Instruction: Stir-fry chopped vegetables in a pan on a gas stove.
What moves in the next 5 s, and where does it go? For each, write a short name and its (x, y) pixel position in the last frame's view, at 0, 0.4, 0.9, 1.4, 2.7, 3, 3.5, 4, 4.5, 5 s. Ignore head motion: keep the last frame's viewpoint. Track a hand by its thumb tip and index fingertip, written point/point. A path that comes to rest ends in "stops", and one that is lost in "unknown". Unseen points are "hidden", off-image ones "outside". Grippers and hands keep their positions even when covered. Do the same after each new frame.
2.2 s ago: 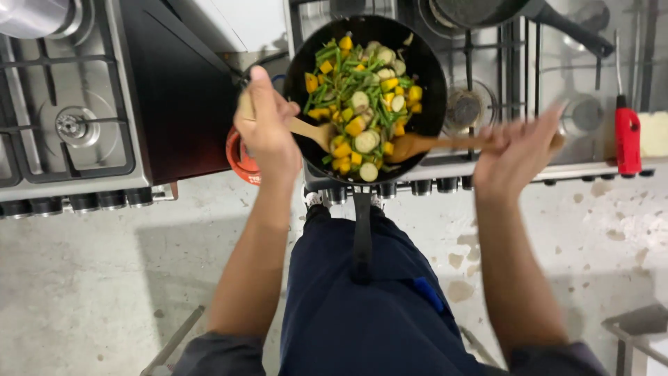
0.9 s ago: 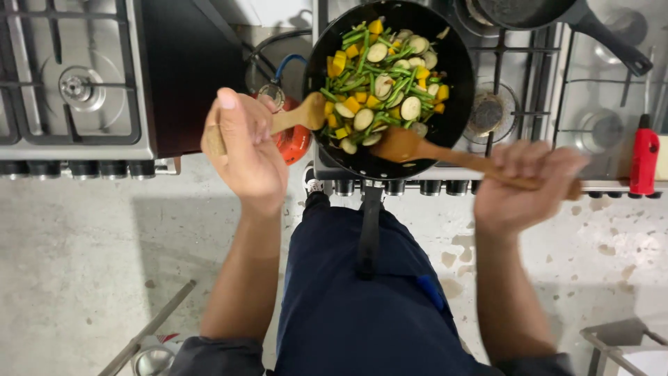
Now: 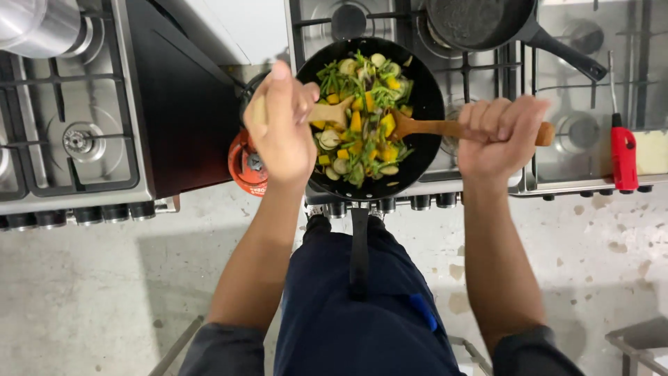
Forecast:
light wooden spoon: (315, 112) (291, 117) (312, 94) (283, 92) (282, 124) (311, 115) (295, 134) (317, 112) (301, 89) (288, 105)
brown wooden spatula: (457, 129) (450, 130) (469, 101) (473, 82) (490, 129) (460, 131) (489, 138) (467, 126) (474, 108) (500, 121)
chopped mixed vegetables: (360, 117) (359, 127) (359, 130) (362, 134) (367, 107) (364, 109) (370, 99) (369, 97) (366, 105) (369, 105)
left hand: (275, 70)/(290, 110) (267, 92)/(285, 119) (280, 48)/(297, 78) (253, 60)/(271, 96) (255, 85)/(271, 122) (271, 78)/(286, 114) (259, 95)/(273, 132) (280, 88)/(294, 122) (262, 44)/(273, 79) (260, 52)/(267, 88)
right hand: (553, 111)/(508, 133) (568, 144)/(500, 128) (580, 100)/(529, 100) (600, 86)/(536, 99) (592, 112)/(545, 129) (557, 116)/(513, 137) (576, 113)/(539, 137) (574, 126)/(532, 148) (572, 91)/(533, 119) (587, 85)/(549, 125)

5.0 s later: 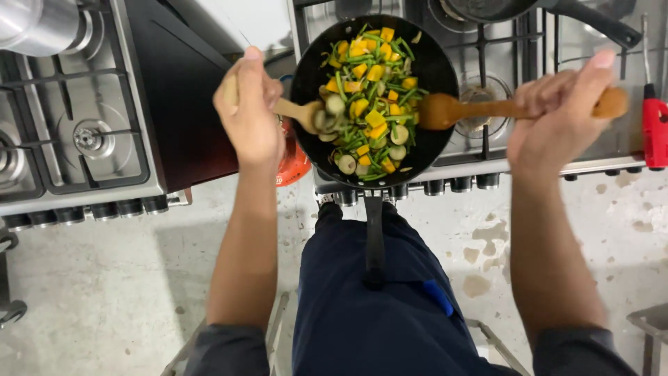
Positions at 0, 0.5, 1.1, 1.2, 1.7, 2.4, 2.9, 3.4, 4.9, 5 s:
light wooden spoon: (284, 107) (312, 96) (311, 78) (313, 80) (302, 104) (294, 126) (307, 93) (319, 69) (335, 75) (298, 87)
brown wooden spatula: (510, 109) (483, 116) (465, 78) (481, 79) (480, 110) (485, 136) (492, 99) (471, 78) (466, 79) (506, 80)
left hand: (249, 52)/(260, 90) (276, 49)/(289, 91) (275, 26)/(285, 67) (279, 35)/(288, 77) (264, 60)/(274, 94) (253, 82)/(272, 118) (283, 61)/(297, 95) (290, 18)/(297, 59) (319, 39)/(327, 69) (286, 48)/(298, 76)
right hand: (608, 67)/(565, 110) (573, 101)/(546, 134) (552, 39)/(526, 81) (571, 48)/(544, 92) (568, 77)/(536, 113) (583, 116)/(540, 147) (582, 100)/(554, 130) (555, 45)/(528, 88) (528, 60)/(525, 96) (578, 51)/(566, 98)

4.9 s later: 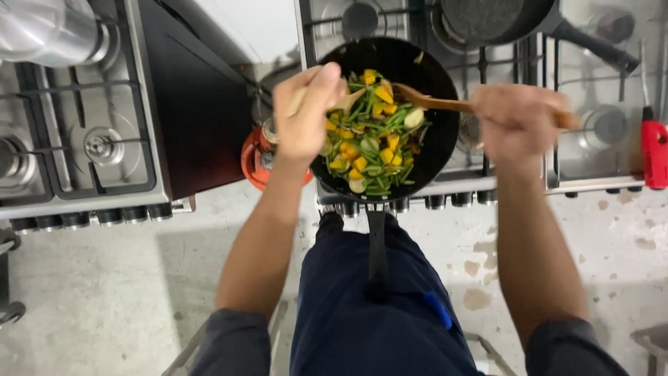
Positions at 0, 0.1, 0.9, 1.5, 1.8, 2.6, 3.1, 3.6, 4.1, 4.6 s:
light wooden spoon: (339, 101) (304, 111) (313, 134) (326, 116) (309, 161) (306, 112) (310, 101) (284, 74) (297, 108) (338, 102)
brown wooden spatula: (468, 107) (505, 110) (508, 139) (477, 135) (493, 139) (495, 121) (465, 89) (423, 64) (495, 105) (465, 115)
chopped mixed vegetables: (373, 134) (372, 126) (370, 111) (362, 111) (366, 107) (368, 98) (370, 108) (373, 125) (366, 118) (373, 109)
left hand: (325, 68)/(332, 94) (294, 75)/(304, 100) (301, 117)/(309, 147) (301, 96)/(309, 128) (296, 129)/(308, 157) (272, 90)/(288, 123) (278, 54)/(289, 90) (250, 26)/(265, 65) (269, 49)/(269, 81) (318, 71)/(323, 114)
right hand: (527, 92)/(525, 125) (574, 87)/(565, 130) (577, 148)/(563, 179) (567, 125)/(536, 161) (563, 106)/(536, 146) (591, 116)/(557, 148) (542, 57)/(527, 95) (465, 42)/(463, 73) (563, 65)/(554, 99) (527, 125)/(526, 154)

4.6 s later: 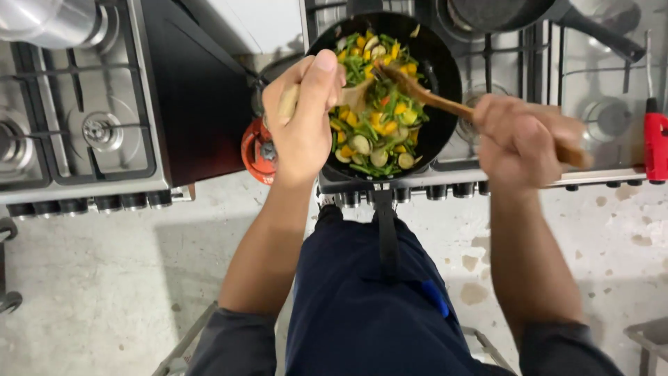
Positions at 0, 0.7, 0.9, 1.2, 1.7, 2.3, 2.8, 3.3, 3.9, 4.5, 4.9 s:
light wooden spoon: (340, 97) (319, 115) (334, 108) (293, 94) (329, 95) (307, 117) (286, 70) (309, 77) (302, 110) (269, 93) (319, 97)
brown wooden spatula: (467, 113) (472, 132) (471, 127) (491, 92) (479, 106) (477, 125) (513, 67) (483, 75) (472, 117) (495, 77) (461, 93)
chopped mixed vegetables: (376, 104) (370, 98) (369, 102) (368, 107) (369, 101) (365, 101) (365, 101) (366, 112) (362, 106) (364, 111) (368, 121)
left hand: (322, 65)/(324, 109) (283, 85)/(295, 122) (311, 89)/(318, 121) (279, 54)/(289, 86) (299, 45)/(307, 88) (273, 72)/(286, 105) (272, 22)/(277, 66) (271, 25)/(283, 67) (264, 70)/(275, 103) (233, 48)/(246, 87) (292, 54)/(302, 85)
right hand: (529, 124)/(527, 153) (545, 118)/(526, 152) (560, 119)/(537, 153) (551, 74)/(537, 111) (554, 82)/(543, 122) (553, 103)/(536, 137) (591, 56)/(574, 94) (562, 48)/(552, 85) (539, 92)/(528, 124) (555, 54)/(548, 94) (522, 68)/(521, 101)

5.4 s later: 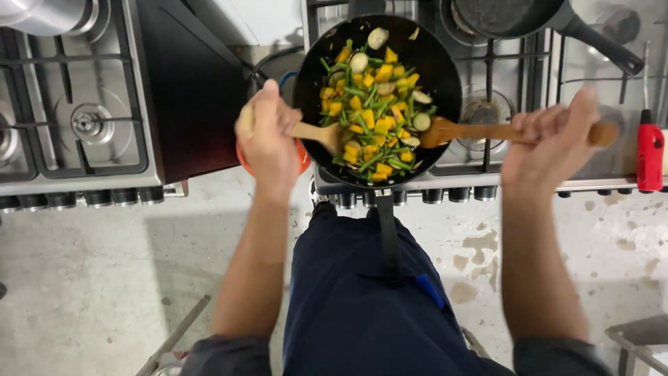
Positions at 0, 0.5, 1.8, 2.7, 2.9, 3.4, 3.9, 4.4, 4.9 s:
light wooden spoon: (300, 129) (349, 112) (262, 128) (302, 88) (316, 103) (304, 142) (320, 113) (342, 145) (350, 127)
brown wooden spatula: (506, 132) (476, 132) (421, 80) (471, 97) (470, 113) (491, 135) (471, 142) (482, 151) (496, 186)
chopped mixed vegetables: (374, 110) (378, 96) (374, 133) (370, 104) (375, 108) (369, 100) (368, 101) (380, 95) (380, 95)
left hand: (271, 88)/(276, 123) (325, 96)/(327, 130) (195, 102)/(221, 139) (250, 50)/(267, 82) (267, 63)/(281, 102) (256, 114)/(282, 141) (284, 91)/(301, 123) (274, 142)/(307, 167) (290, 117)/(315, 147)
right hand: (585, 96)/(559, 135) (554, 139)/(535, 170) (438, 95)/(450, 113) (557, 74)/(525, 109) (545, 91)/(523, 131) (586, 121)/(542, 151) (536, 169)/(517, 194) (580, 185)/(530, 202) (572, 244)/(534, 251)

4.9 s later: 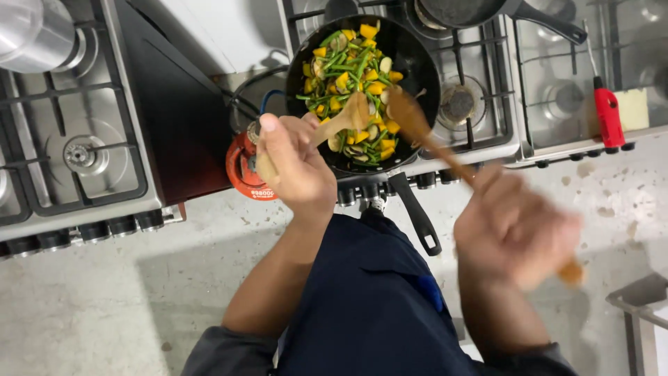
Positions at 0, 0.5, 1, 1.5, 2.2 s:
light wooden spoon: (322, 132) (275, 142) (248, 149) (265, 168) (264, 169)
brown wooden spatula: (464, 172) (473, 122) (410, 125) (399, 99) (342, 129)
left hand: (263, 126)/(291, 154) (189, 169)/(237, 185) (202, 194)/(220, 183) (254, 209)/(255, 208) (259, 208)/(264, 191)
right hand: (540, 215)/(510, 229) (567, 150)/(519, 162) (432, 151)/(425, 136) (429, 146)/(427, 114) (397, 150)/(369, 127)

